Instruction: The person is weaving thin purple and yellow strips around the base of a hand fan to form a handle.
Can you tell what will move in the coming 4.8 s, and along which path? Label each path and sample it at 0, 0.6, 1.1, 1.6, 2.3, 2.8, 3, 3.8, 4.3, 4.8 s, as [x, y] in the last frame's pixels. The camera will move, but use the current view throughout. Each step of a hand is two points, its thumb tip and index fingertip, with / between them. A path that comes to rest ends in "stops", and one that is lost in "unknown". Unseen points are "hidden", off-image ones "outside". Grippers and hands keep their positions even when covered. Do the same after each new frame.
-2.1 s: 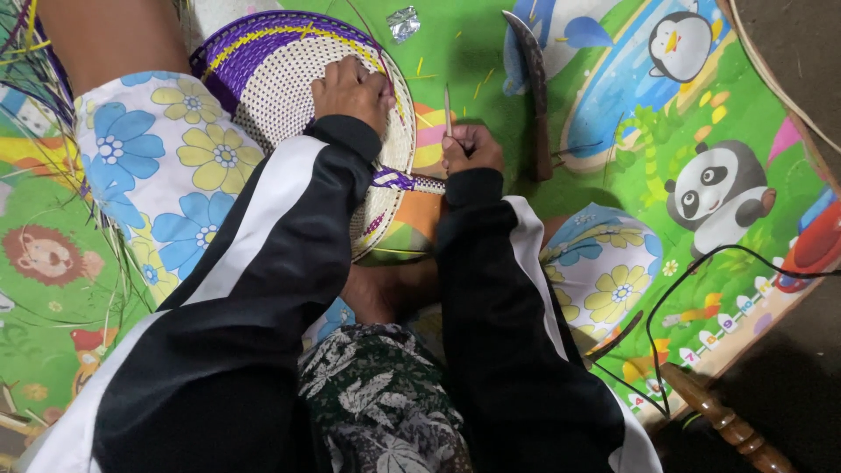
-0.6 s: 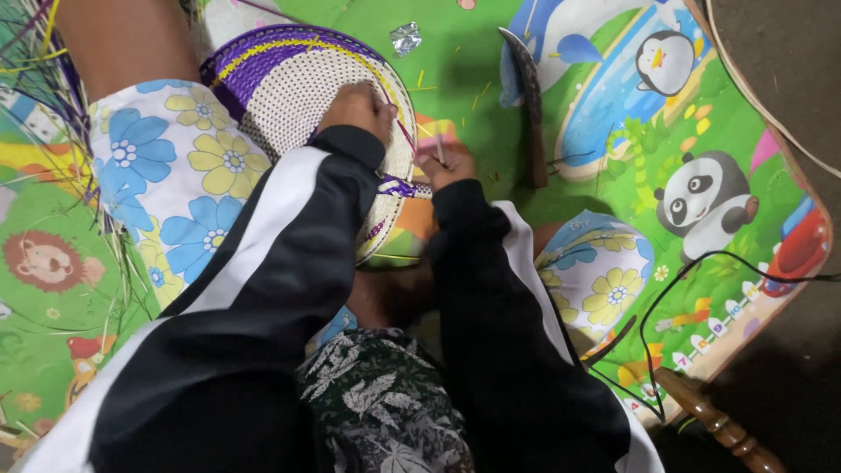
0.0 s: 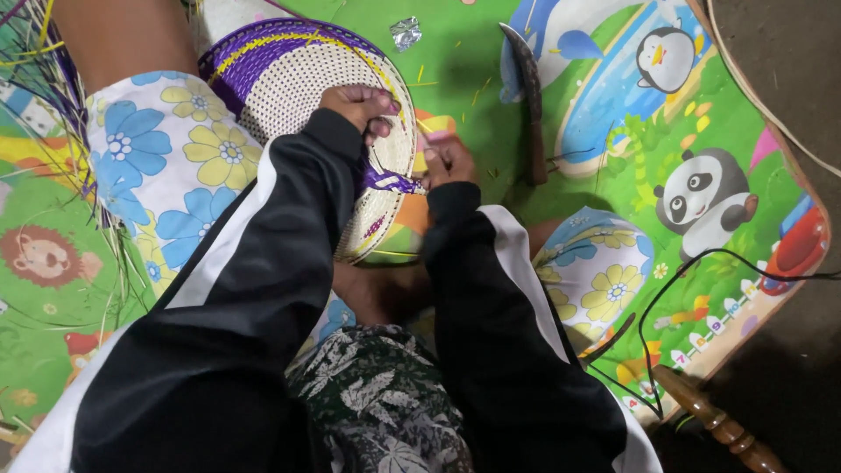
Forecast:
thin needle-like weaving tool: [424, 138] [406, 140] stops
right hand: [430, 151]/[428, 149] [415, 156]/[422, 162] [410, 156]/[418, 164] stops

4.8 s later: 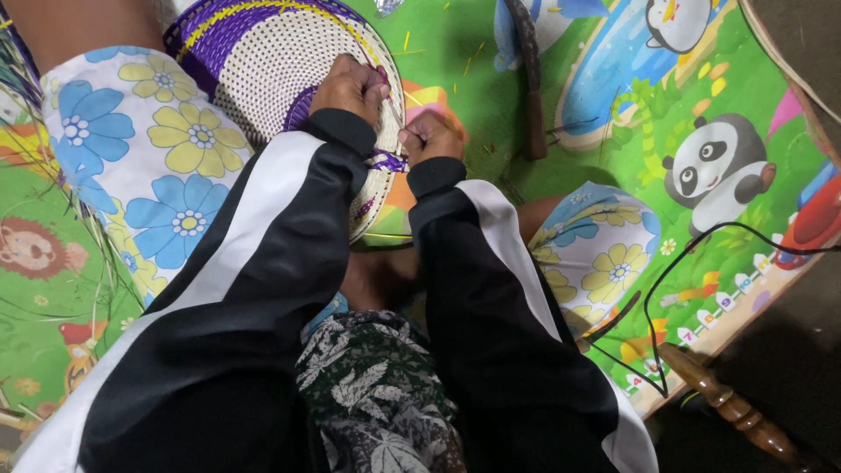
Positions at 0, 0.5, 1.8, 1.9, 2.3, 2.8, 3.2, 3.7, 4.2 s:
thin needle-like weaving tool: [396, 120] [393, 123] [395, 116] [394, 118] [395, 119] [394, 121] [409, 126] [442, 104] [448, 101]
right hand: [406, 138]/[411, 141] [405, 141]/[410, 142] [411, 131]/[411, 130] [405, 136]/[411, 133] [416, 139]/[413, 137] [415, 142]/[411, 140] [415, 150]/[421, 142] [440, 129]/[438, 118] [444, 127]/[442, 121]

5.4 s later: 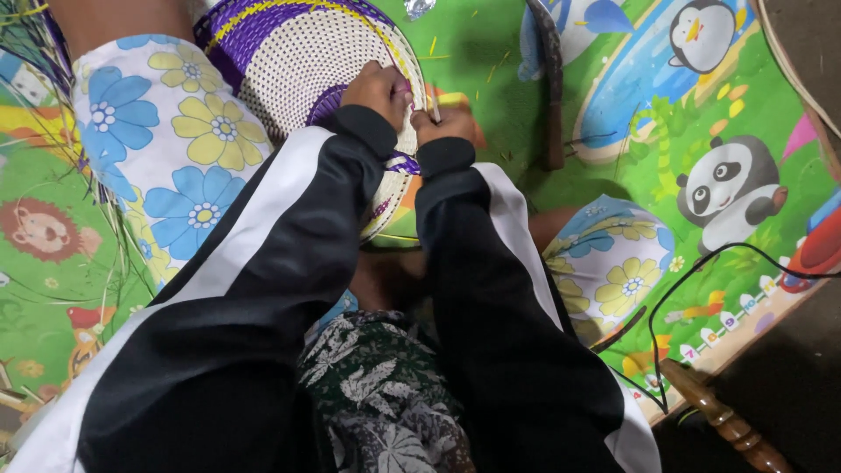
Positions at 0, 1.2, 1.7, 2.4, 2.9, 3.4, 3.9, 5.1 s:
thin needle-like weaving tool: [435, 105] [416, 122] [415, 125] [420, 134] [421, 133] [423, 137] [451, 116] [439, 115]
right hand: [421, 117]/[429, 122] [423, 146]/[427, 138] [423, 147]/[424, 142] [423, 145]/[423, 131] [423, 145]/[422, 130] [429, 151]/[427, 136] [447, 137]/[450, 133] [439, 110]/[438, 105]

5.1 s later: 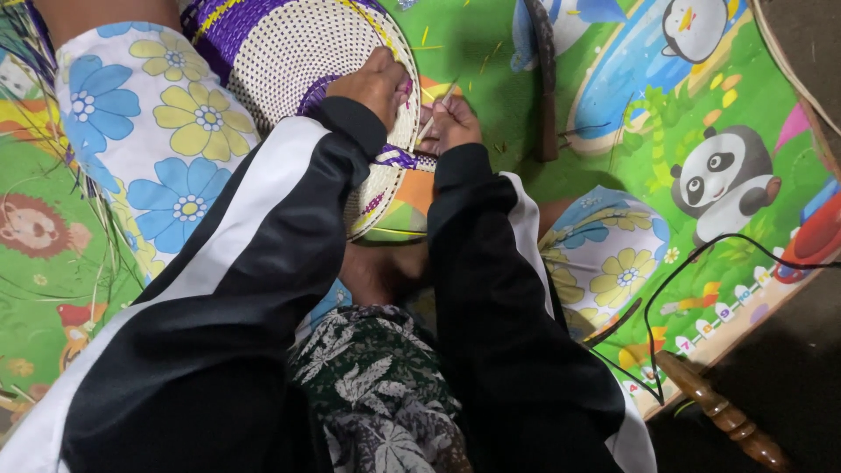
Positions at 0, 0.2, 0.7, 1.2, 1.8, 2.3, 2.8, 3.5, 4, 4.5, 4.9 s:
thin needle-like weaving tool: [438, 112] [439, 111] [438, 111] [439, 110] [462, 104] [433, 131] hidden hidden [444, 126] [439, 124] [435, 123]
thin magenta-purple strip: [407, 88] [411, 89] [411, 89] [410, 91] [400, 92] [411, 129] [423, 168] [429, 178] [435, 174] [421, 152] [420, 117]
left hand: [394, 90]/[395, 83] [398, 92]/[400, 86] [399, 89]/[398, 82] [401, 95]/[397, 91] [401, 120]/[404, 111] [427, 185]/[422, 167] [433, 177]/[428, 175] [426, 155]/[421, 153] [436, 235]/[441, 222] [401, 142]/[401, 111] [429, 181]/[405, 122]
right hand: [438, 107]/[437, 102] [441, 106]/[437, 101] [440, 105]/[436, 102] [439, 105]/[436, 100] [456, 118]/[458, 109] [419, 146]/[428, 144] [438, 227]/[454, 220] [456, 232]/[461, 227] [422, 143]/[426, 144] [451, 229]/[458, 218] [421, 128]/[436, 132]

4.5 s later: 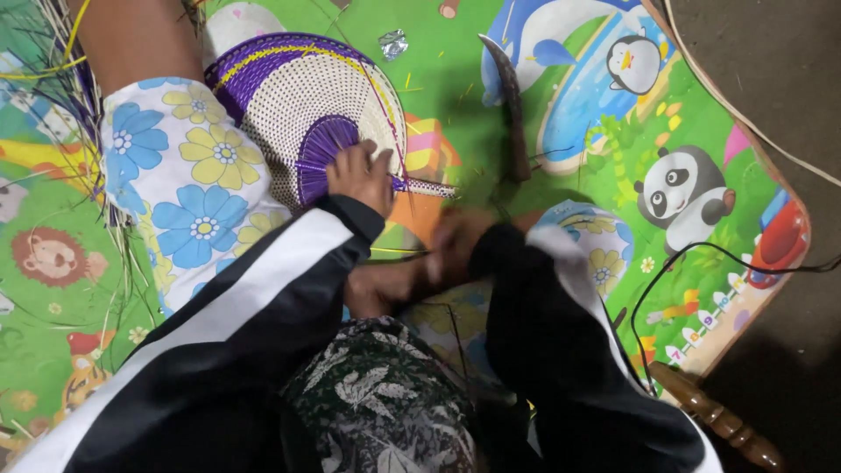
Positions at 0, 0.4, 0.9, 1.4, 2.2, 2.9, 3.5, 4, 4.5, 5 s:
thin magenta-purple strip: [410, 188] [407, 158] [412, 170] [409, 160] [422, 191] [410, 163] [416, 175] [411, 165] stops
left hand: [390, 177]/[389, 150] [417, 210]/[393, 159] [413, 214]/[394, 157] [412, 215]/[395, 157] [410, 220]/[396, 158] stops
right hand: [440, 256]/[447, 246] [409, 167]/[422, 170] [413, 168]/[434, 170] [411, 166]/[423, 170] [419, 180]/[437, 180] [410, 172]/[424, 173] [415, 173]/[428, 176] [412, 171]/[424, 174] [415, 170]/[420, 169] [415, 171]/[417, 169]

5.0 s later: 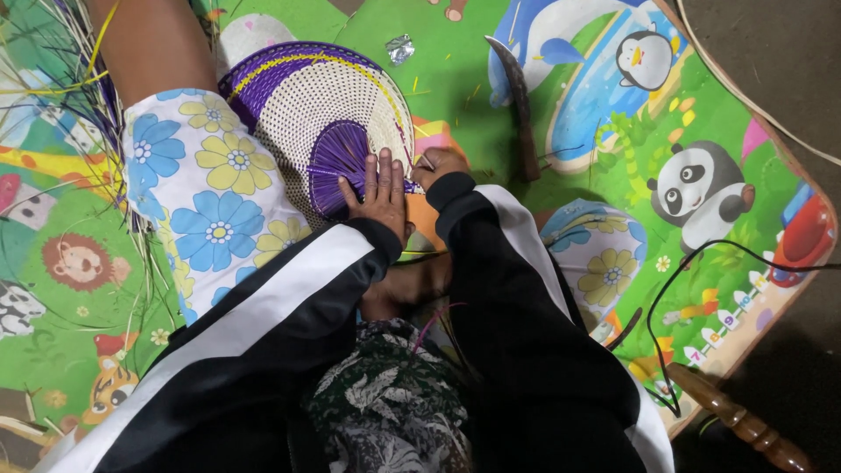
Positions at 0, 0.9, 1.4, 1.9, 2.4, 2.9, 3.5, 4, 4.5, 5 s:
thin magenta-purple strip: [413, 166] [413, 168] [415, 164] [415, 161] [447, 143] [385, 182] [523, 261] [359, 170] [395, 184] [392, 220]
left hand: [410, 228]/[395, 164] [396, 174]/[397, 153] [410, 143]/[408, 137] [420, 139]/[415, 135] [410, 129]/[403, 128] [376, 181]/[373, 172] [348, 149]/[363, 146] [268, 127]/[262, 143] [61, 27]/[39, 16] [384, 224]/[375, 218]
right hand: [416, 173]/[418, 171] [419, 175]/[419, 172] [422, 173]/[422, 171] [429, 175]/[426, 181] [463, 153]/[469, 159] [389, 192]/[391, 197] [508, 191]/[515, 193] [401, 211]/[399, 207] [443, 205]/[447, 196] [406, 224]/[411, 223]

